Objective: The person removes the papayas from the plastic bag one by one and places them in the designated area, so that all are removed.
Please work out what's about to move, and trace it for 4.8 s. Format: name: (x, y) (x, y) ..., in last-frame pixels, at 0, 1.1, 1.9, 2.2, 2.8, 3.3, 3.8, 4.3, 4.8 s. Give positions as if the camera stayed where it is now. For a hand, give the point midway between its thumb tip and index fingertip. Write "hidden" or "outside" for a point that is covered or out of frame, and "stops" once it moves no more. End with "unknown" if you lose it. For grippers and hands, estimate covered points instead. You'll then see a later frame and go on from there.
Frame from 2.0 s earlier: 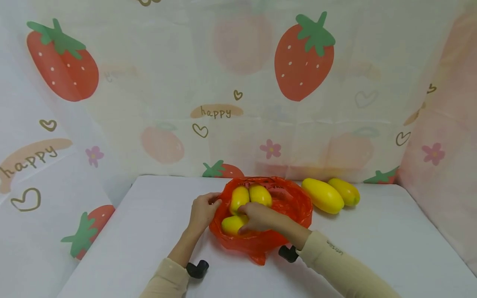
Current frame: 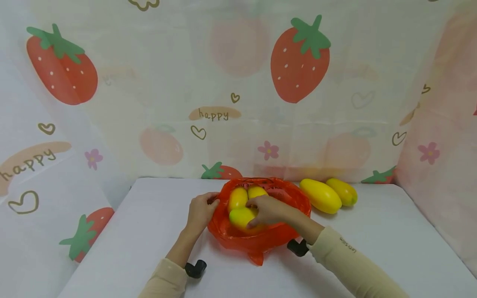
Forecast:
yellow papaya: (247, 220) (255, 209) (272, 197) (281, 192) (295, 180) (304, 177) (316, 174) (326, 172) (338, 172)
right hand: (243, 212) (249, 203) (264, 193) (271, 188) (287, 175) (295, 172) (305, 170) (315, 167) (326, 168)

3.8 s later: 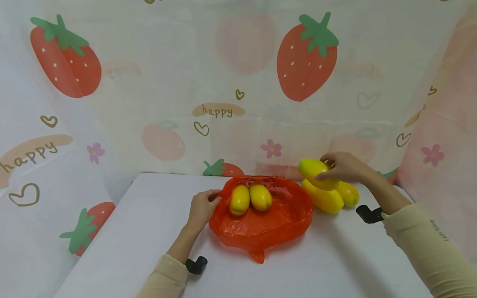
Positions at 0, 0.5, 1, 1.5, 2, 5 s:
yellow papaya: (319, 174) (330, 171) (342, 172) (353, 171) (365, 175) hidden
right hand: (308, 169) (318, 167) (329, 167) (342, 167) (353, 171) unknown

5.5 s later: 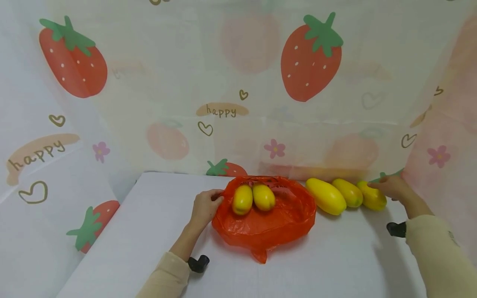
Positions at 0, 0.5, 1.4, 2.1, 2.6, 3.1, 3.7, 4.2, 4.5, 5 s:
right hand: (362, 181) (351, 174) (313, 166) (288, 170) (276, 174) (265, 180) (259, 187) stops

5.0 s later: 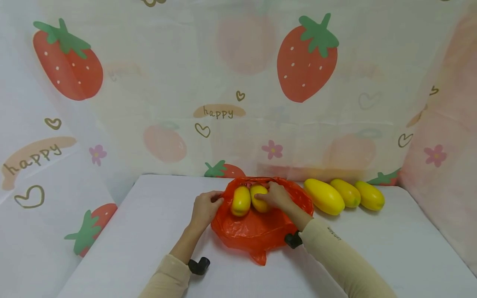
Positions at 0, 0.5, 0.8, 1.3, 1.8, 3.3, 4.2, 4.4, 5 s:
yellow papaya: (261, 199) (260, 199) (262, 198) (265, 193) (276, 182) (315, 182) (342, 198) (350, 203) (361, 216)
right hand: (257, 188) (256, 189) (258, 188) (261, 185) (271, 174) (308, 174) (332, 189) (342, 194) (353, 205)

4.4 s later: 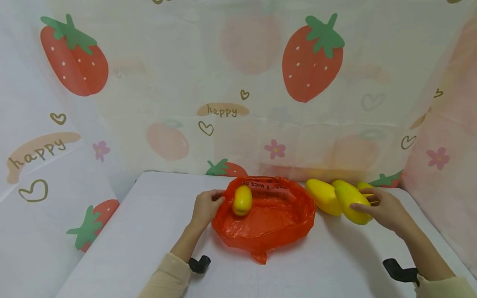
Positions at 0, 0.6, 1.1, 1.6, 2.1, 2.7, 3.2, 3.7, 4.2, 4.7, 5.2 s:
yellow papaya: (353, 204) (364, 216) (366, 222) (362, 224) (363, 223) stops
right hand: (344, 195) (355, 206) (355, 211) (351, 213) (353, 211) (355, 206) (343, 195) (321, 184) (296, 176) (275, 175) (262, 177)

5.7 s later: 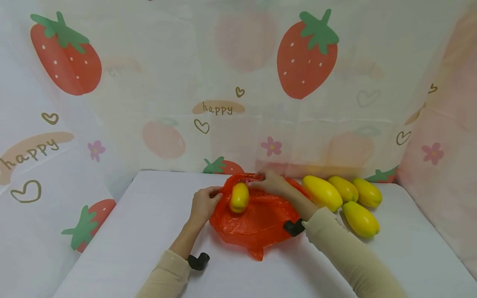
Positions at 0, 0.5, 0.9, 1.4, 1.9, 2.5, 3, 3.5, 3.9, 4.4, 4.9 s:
yellow papaya: (239, 198) (239, 198) (239, 198) (238, 198) (239, 199) (246, 199) (251, 200) (256, 196) (260, 193) (263, 187) (270, 184)
right hand: (247, 180) (241, 184) (238, 185) (237, 188) (236, 191) (241, 189) (245, 190) (250, 187) (253, 183) (254, 179) (262, 176)

